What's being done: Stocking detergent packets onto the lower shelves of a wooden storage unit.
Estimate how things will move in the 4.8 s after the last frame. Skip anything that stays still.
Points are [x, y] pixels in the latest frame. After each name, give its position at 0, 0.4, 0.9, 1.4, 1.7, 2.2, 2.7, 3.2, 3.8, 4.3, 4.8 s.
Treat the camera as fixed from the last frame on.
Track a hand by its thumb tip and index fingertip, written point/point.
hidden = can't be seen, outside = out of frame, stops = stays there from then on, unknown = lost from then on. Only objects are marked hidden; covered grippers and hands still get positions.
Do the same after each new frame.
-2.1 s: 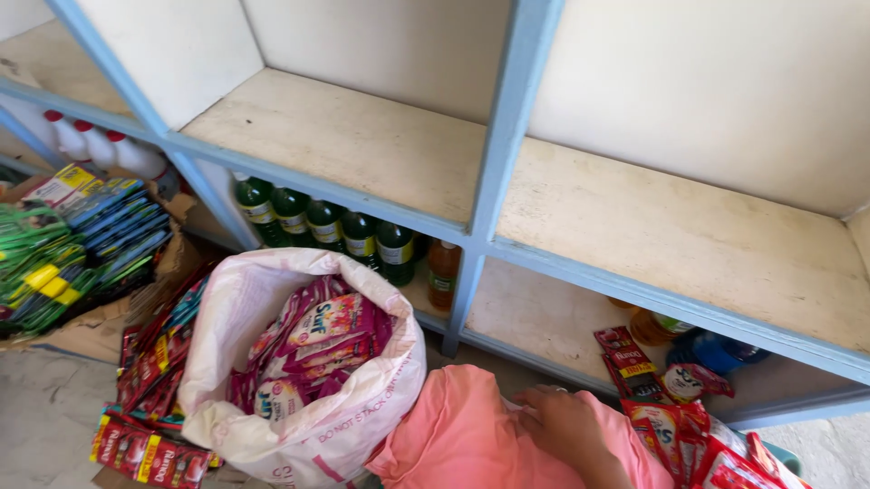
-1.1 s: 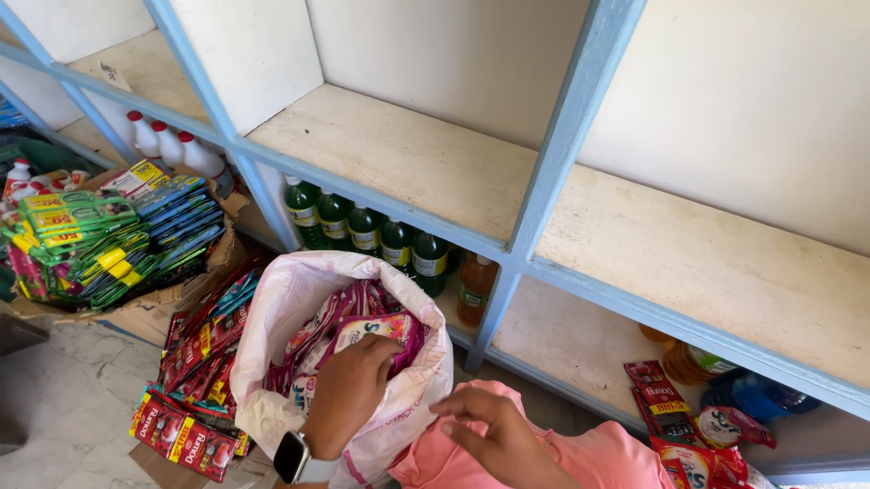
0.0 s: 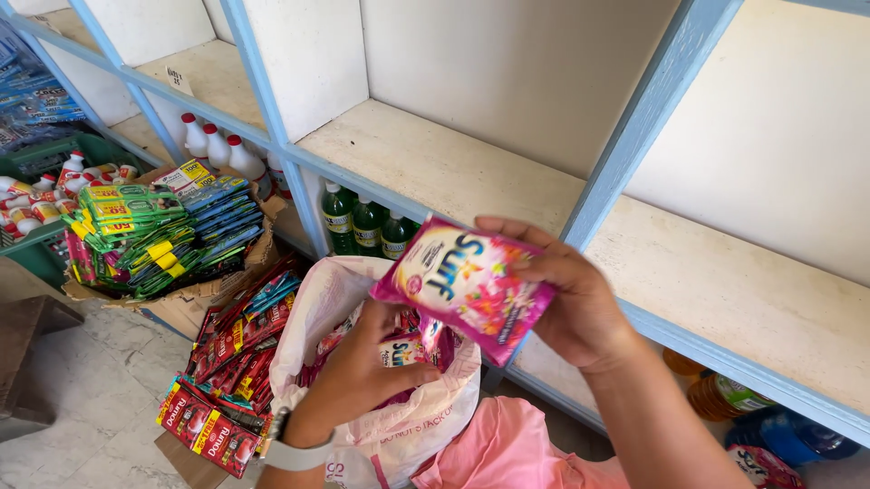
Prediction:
white woven sack: [377, 380] [377, 380] [377, 380] [383, 350] [388, 379] [387, 403] [394, 389] [399, 385] [395, 381] [387, 367] [387, 367]
magenta Surf sachet strip: [462, 283] [587, 391] [504, 463] [505, 481] [512, 472] stops
left hand: [433, 371]/[406, 285] [446, 377]/[464, 330] [483, 379]/[507, 318] [470, 459]/[473, 391] outside/[453, 478] outside/[462, 487] outside/[458, 451] outside/[461, 455] [323, 398]/[328, 354] [415, 420]/[414, 389] [492, 464]/[495, 441]
right hand: [519, 269]/[483, 227] [682, 387]/[617, 311] [550, 485]/[528, 450] outside/[526, 469] [551, 488]/[540, 468] [513, 447]/[532, 442] [491, 339]/[492, 329] [485, 348]/[479, 323] [469, 372]/[447, 321] [514, 417]/[527, 398] [533, 478]/[538, 461]

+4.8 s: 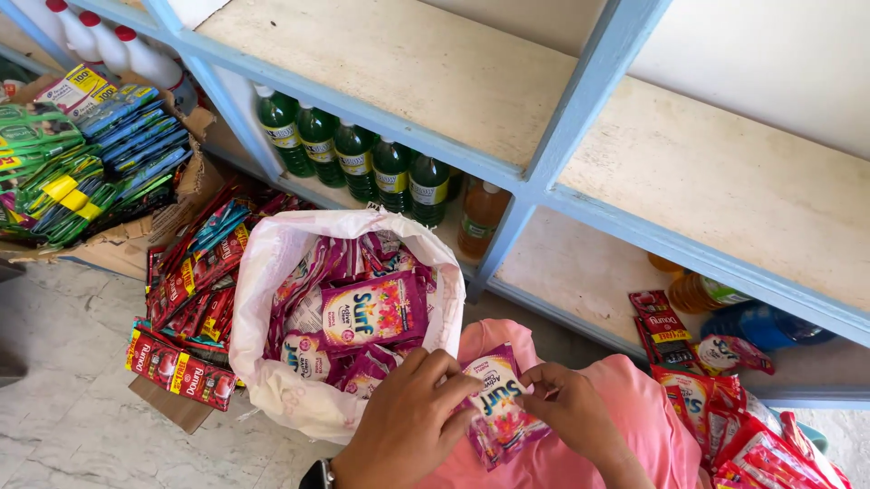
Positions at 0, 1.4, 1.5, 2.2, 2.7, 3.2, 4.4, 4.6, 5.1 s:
magenta Surf sachet strip: [499, 403] [522, 396] [526, 399] [541, 404] [525, 406] [558, 410] [662, 159] [656, 151] [627, 87]
left hand: [473, 414]/[475, 389] [509, 391]/[498, 348] [508, 392]/[491, 346] [522, 402]/[518, 376] [524, 416]/[516, 376] [560, 441]/[553, 378] [644, 208]/[643, 198] [634, 198]/[635, 189] [620, 154]/[611, 117]
right hand: [519, 404]/[523, 385] [538, 403]/[535, 378] [544, 402]/[553, 378] [551, 391]/[555, 369] [552, 411]/[539, 390] [577, 436]/[580, 378] [649, 216]/[659, 158] [644, 202]/[650, 153] [623, 133]/[626, 91]

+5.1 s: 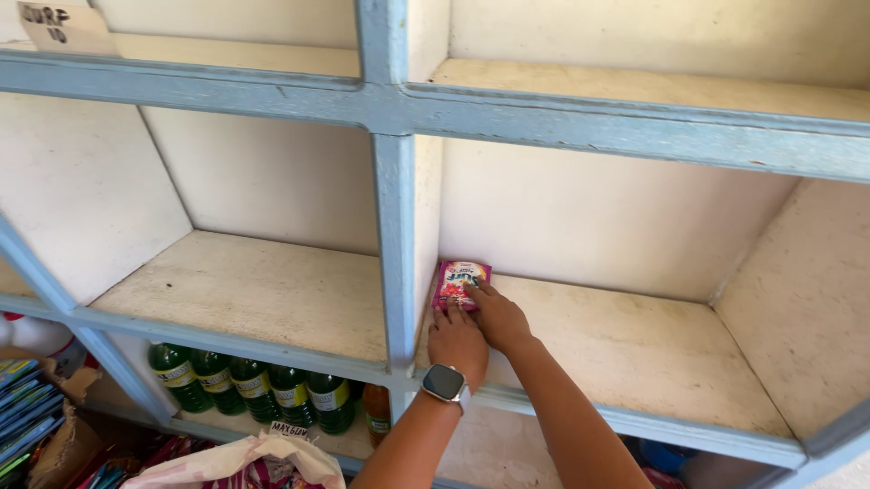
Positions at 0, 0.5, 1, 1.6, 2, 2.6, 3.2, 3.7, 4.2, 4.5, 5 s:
magenta Surf sachet strip: hidden hidden hidden hidden hidden hidden outside outside [505, 485] outside outside
left hand: [472, 333]/[458, 306] [471, 326]/[459, 298] [472, 326]/[459, 292] [473, 338]/[456, 300] [473, 336]/[459, 298] [320, 485]/[330, 471] outside outside [501, 405]/[457, 392] [512, 485]/[500, 485] outside
right hand: [472, 315]/[465, 285] [477, 302]/[471, 277] [459, 285]/[455, 267] [457, 284]/[452, 265] [458, 292]/[453, 279] [408, 474]/[394, 442] outside outside outside outside outside

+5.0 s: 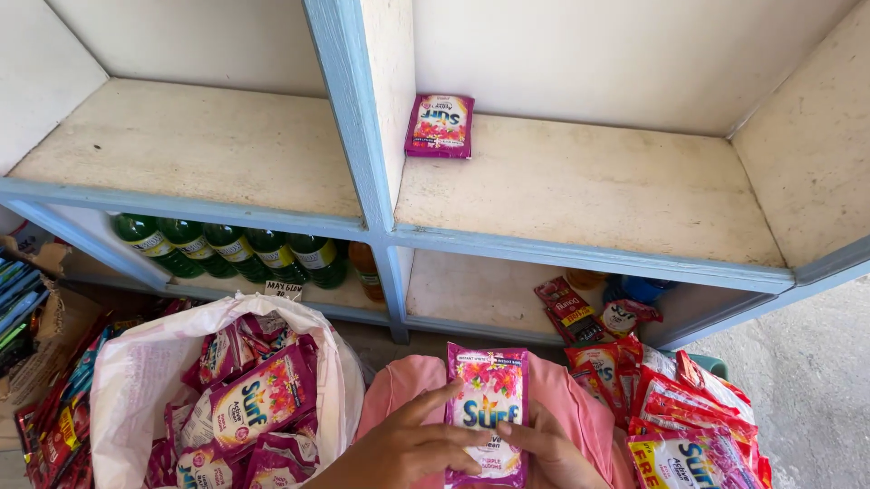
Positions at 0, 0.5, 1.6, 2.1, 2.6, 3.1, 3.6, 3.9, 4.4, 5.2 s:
magenta Surf sachet strip: [487, 414] [487, 449] [493, 466] [501, 425] [479, 439] [516, 205] [505, 176] [504, 169] [495, 171] [502, 151]
left hand: [454, 482]/[470, 468] [483, 436]/[487, 398] [487, 435]/[499, 416] [456, 471]/[479, 451] [467, 455]/[467, 406] [509, 244]/[506, 174] [493, 196]/[491, 154] [485, 197]/[491, 173] [486, 205]/[496, 188] [490, 176]/[478, 160]
right hand: [504, 423]/[484, 393] [492, 480]/[496, 389] [550, 428]/[487, 434] [518, 415]/[500, 397] [489, 432]/[475, 419] [543, 219]/[560, 171] [527, 205]/[524, 164] [517, 199]/[508, 170] [513, 170]/[532, 174] [510, 153]/[533, 130]

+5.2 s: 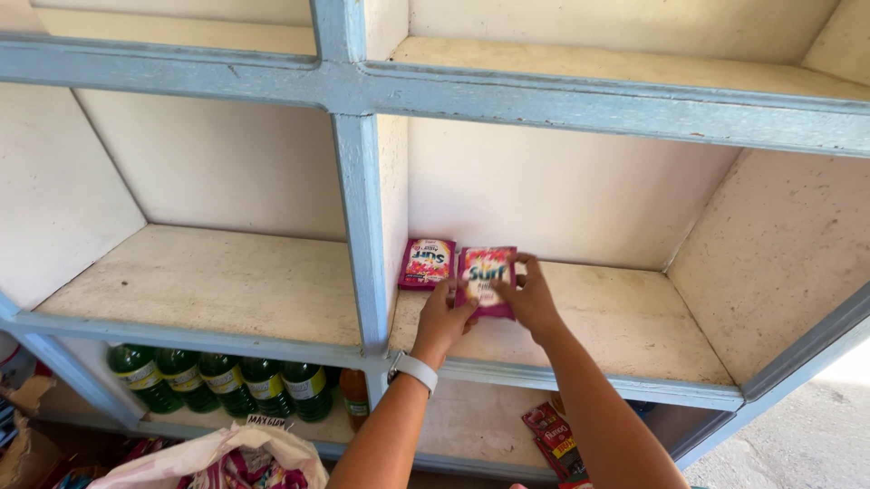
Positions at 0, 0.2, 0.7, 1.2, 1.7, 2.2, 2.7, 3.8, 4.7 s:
left hand: [478, 303]/[466, 288] [474, 310]/[470, 303] [471, 311]/[468, 305] [473, 319]/[466, 296] [475, 319]/[466, 290] [482, 322]/[455, 283] [480, 321]/[452, 285] [477, 264]/[469, 240] [508, 377]/[503, 350]
right hand: [494, 282]/[512, 262] [494, 300]/[506, 279] [493, 328]/[487, 291] [490, 300]/[485, 269] [477, 279]/[478, 253] [452, 275]/[461, 250] [441, 271]/[442, 250] [487, 275]/[488, 252] [509, 271]/[516, 242]

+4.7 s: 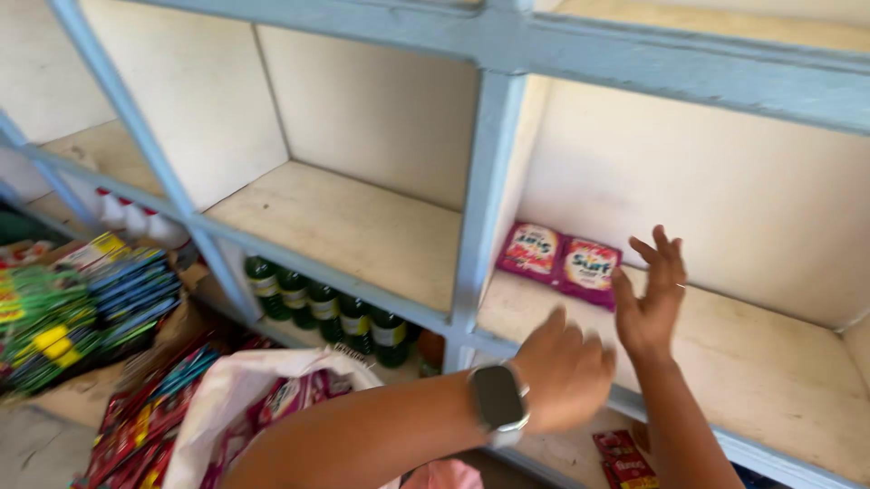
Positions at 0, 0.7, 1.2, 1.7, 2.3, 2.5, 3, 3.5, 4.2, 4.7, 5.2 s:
magenta Surf sachet strip: hidden [314, 454] [319, 461] [320, 465] [319, 465] outside outside outside outside outside outside
left hand: [586, 385]/[586, 355] [307, 448]/[329, 408] [324, 439]/[318, 424] [316, 447]/[304, 436] [249, 424]/[271, 411] outside outside outside outside outside outside

